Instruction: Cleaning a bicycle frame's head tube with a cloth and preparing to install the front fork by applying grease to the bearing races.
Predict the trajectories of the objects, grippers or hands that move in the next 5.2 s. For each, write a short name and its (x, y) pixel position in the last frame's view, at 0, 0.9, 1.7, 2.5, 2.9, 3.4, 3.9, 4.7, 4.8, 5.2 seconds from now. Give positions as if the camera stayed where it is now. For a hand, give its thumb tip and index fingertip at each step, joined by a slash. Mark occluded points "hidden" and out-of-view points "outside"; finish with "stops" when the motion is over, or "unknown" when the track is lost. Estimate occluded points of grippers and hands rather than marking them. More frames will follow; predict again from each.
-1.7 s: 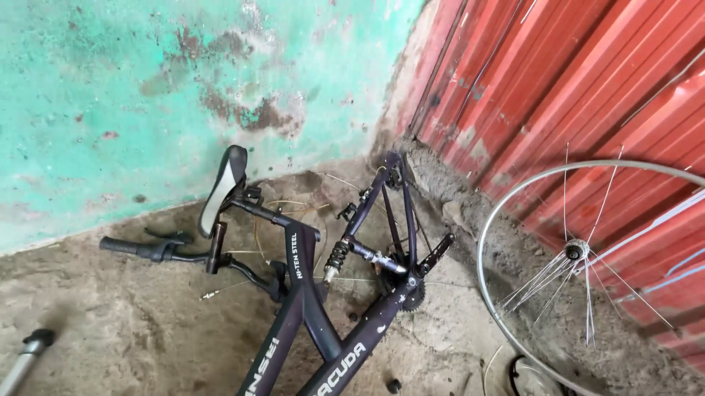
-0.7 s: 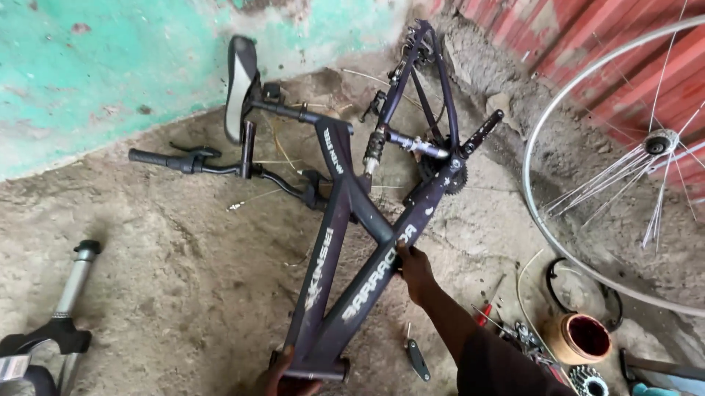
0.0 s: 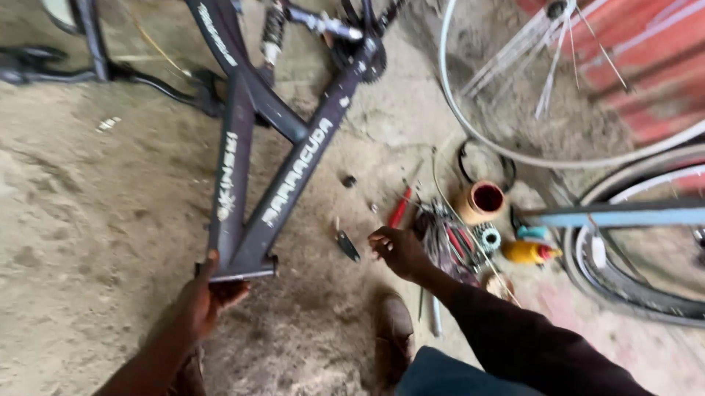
dark purple bicycle frame: (300, 134) (268, 146) (275, 134) (277, 143) (273, 137) (274, 139) (275, 139) (273, 138) stops
dirty brown cloth: (434, 233) (304, 348) (228, 280) (252, 327) (239, 274) (246, 295) (251, 295) (257, 293) stops
left hand: (209, 262)/(232, 272) (262, 347)/(288, 320) (188, 283)/(201, 278) (188, 285)/(202, 285) (187, 283)/(202, 284) (188, 283)/(203, 283) (188, 283)/(200, 283) (186, 282)/(202, 282) (185, 282)/(202, 284) (222, 310)/(242, 329)
right hand: (376, 247)/(372, 248) (350, 314)/(357, 310) (249, 284)/(253, 263) (267, 303)/(271, 305) (254, 283)/(251, 275) (271, 289)/(271, 283) (255, 292)/(261, 278) (269, 296)/(272, 278) (274, 294)/(274, 277) (292, 272)/(277, 281)

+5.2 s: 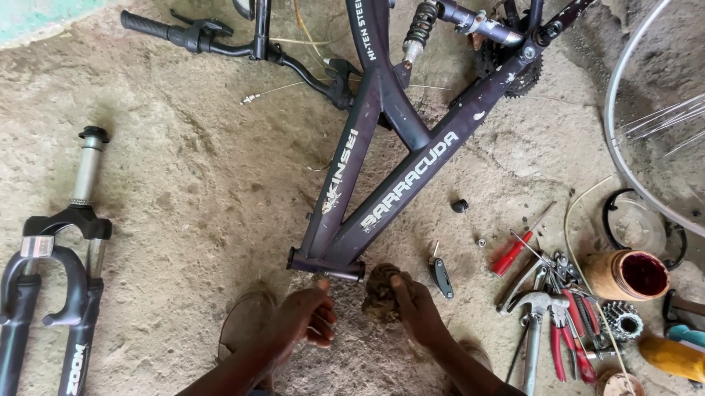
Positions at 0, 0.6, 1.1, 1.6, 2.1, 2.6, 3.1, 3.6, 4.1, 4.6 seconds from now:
dirty brown cloth: (382, 294) (352, 308) (353, 314) (313, 318) (317, 307) (320, 304) (321, 306) (322, 307) (323, 306) (321, 301)
left hand: (323, 288)/(333, 313) (325, 283)/(339, 301) (327, 327)/(337, 330) (272, 265)/(265, 260) (287, 271)/(282, 262) (282, 268)/(287, 257) (288, 258)/(288, 256) (286, 268)/(294, 265) (296, 263)/(287, 274) (287, 256)/(292, 263)
right hand: (395, 277)/(375, 280) (389, 278)/(369, 297) (401, 286)/(389, 280) (331, 316)/(316, 316) (341, 296)/(325, 300) (348, 290)/(330, 294) (347, 292)/(331, 300) (347, 293)/(332, 298) (348, 290)/(331, 298) (349, 287)/(330, 294)

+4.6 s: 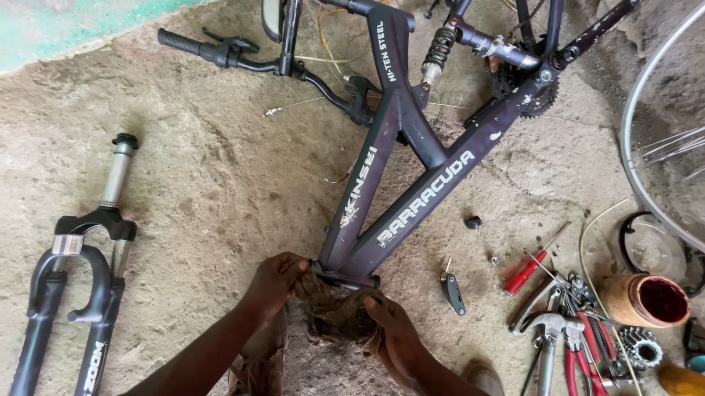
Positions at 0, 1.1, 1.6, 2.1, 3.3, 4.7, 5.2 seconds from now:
dirty brown cloth: (336, 311) (315, 350) (323, 345) (328, 343) (329, 335) (577, 304) (602, 328)
folding hex key multi-tool: (453, 294) (453, 294) (453, 294) (453, 294) (453, 294) (453, 294) (472, 286)
left hand: (304, 265)/(308, 273) (328, 294)/(344, 314) (330, 310)/(338, 316) (333, 313)/(328, 311) (332, 304)/(325, 302) (371, 275)/(375, 240) (352, 322)/(357, 305)
right hand: (366, 299)/(346, 305) (335, 345)/(337, 317) (396, 270)/(386, 243) (390, 254)/(389, 243) (391, 267)/(385, 242) (549, 312)/(583, 284) (465, 297)/(476, 277)

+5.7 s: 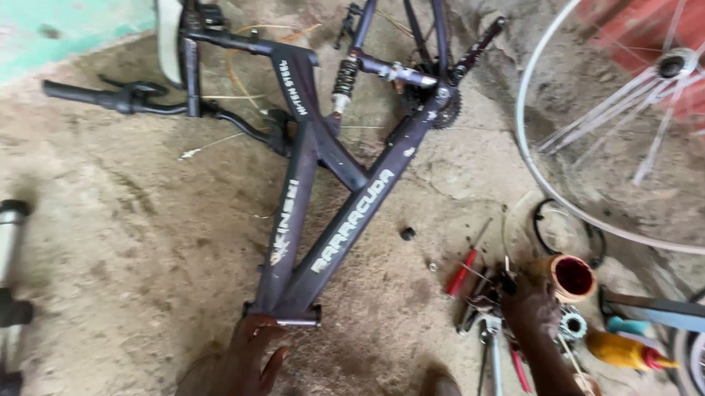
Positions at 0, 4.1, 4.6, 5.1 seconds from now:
folding hex key multi-tool: (508, 283) (529, 286) stops
black suspension fork: (9, 311) (469, 304) (421, 308) (377, 325)
black threaded headset race: (13, 209) (509, 82) (478, 170) (415, 227)
left hand: (281, 352)/(281, 336) (351, 381)/(355, 376) (379, 310)/(380, 296) (351, 327)/(353, 327)
right hand: (498, 290)/(521, 277) (462, 314)/(467, 254) (444, 316)/(433, 287) (394, 327)/(388, 323)

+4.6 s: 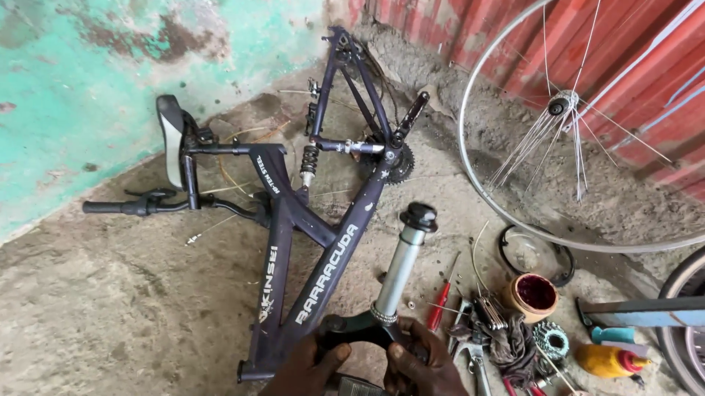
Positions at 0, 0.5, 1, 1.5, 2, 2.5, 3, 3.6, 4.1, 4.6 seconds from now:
black suspension fork: (363, 339) (360, 376) (360, 379) (357, 361) (351, 357) (360, 345) (372, 347) (363, 359) (377, 367) outside
black threaded headset race: (419, 219) (393, 276) (392, 278) (397, 210) (348, 234) (350, 305) (345, 340) (361, 322) (364, 324) (385, 319)
left hand: (342, 350)/(347, 339) (342, 382)/(346, 383) (343, 380)/(346, 388) outside (351, 358)/(342, 328) (365, 346)/(346, 323) (369, 346)/(344, 316) (368, 358)/(341, 330) (387, 365)/(353, 315) (385, 319)/(381, 308)
right hand: (393, 348)/(389, 324) (381, 376)/(377, 374) (379, 385)/(386, 391) (382, 358)/(385, 335) (403, 342)/(394, 275) (316, 314)/(397, 279) (334, 364)/(312, 295) (336, 313)/(395, 291) (348, 361)/(331, 308) (388, 367)/(368, 339)

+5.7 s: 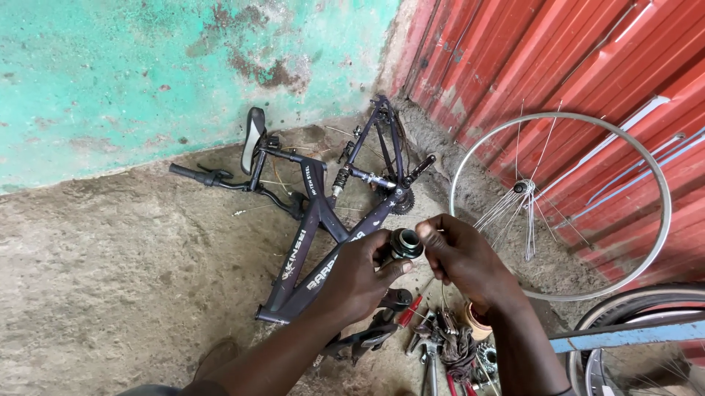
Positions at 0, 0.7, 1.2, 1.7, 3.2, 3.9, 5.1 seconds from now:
black threaded headset race: (407, 243) (400, 243) (399, 241) (392, 242) (401, 246) (396, 241) (395, 238)
left hand: (409, 261)/(405, 248) (397, 268)/(397, 249) (396, 257)/(396, 241) (391, 258)/(390, 235) (398, 264)/(396, 247) (394, 260)/(392, 242) (394, 256)/(392, 234)
right hand: (426, 219)/(426, 252) (398, 260)/(431, 225) (404, 256)/(442, 222) (434, 247)/(467, 220) (433, 251)/(455, 227) (419, 254)/(455, 220) (383, 262)/(400, 218)

